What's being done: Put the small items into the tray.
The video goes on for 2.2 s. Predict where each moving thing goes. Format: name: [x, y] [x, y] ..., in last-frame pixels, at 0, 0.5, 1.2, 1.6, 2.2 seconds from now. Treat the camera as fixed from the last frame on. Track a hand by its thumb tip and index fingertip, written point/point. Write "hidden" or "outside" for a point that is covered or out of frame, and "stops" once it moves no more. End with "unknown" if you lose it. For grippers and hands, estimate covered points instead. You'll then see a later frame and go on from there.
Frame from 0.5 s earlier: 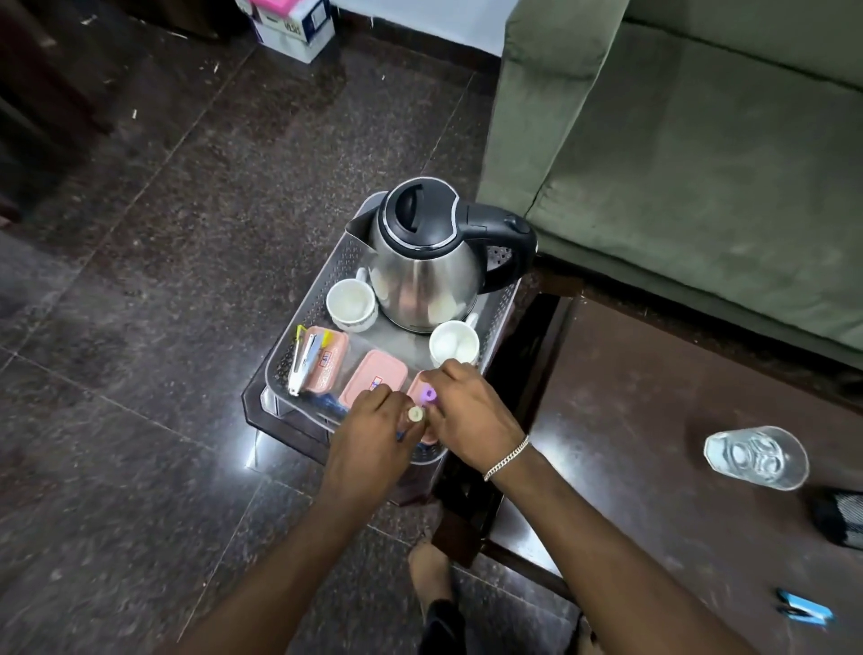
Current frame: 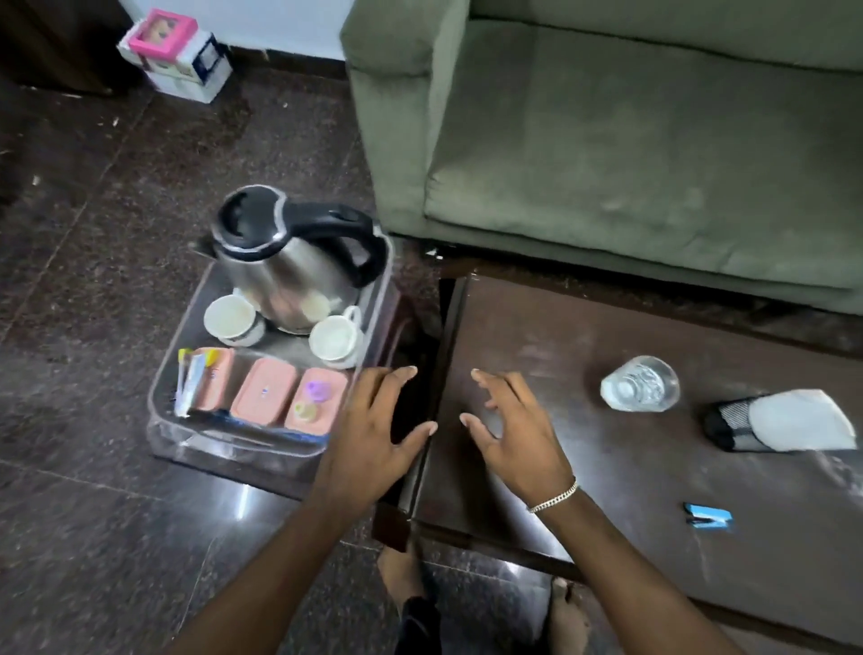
small blue stapler: [708, 516] [708, 516] [711, 516] [613, 450] [288, 376]
left hand: [434, 423]/[415, 369] [660, 498]/[646, 450] [705, 524]/[699, 505] [605, 466]/[598, 439] [288, 397]/[278, 376]
right hand: [465, 418]/[471, 373] [702, 503]/[707, 472] [728, 535]/[715, 507] [627, 462]/[620, 430] [317, 378]/[298, 353]

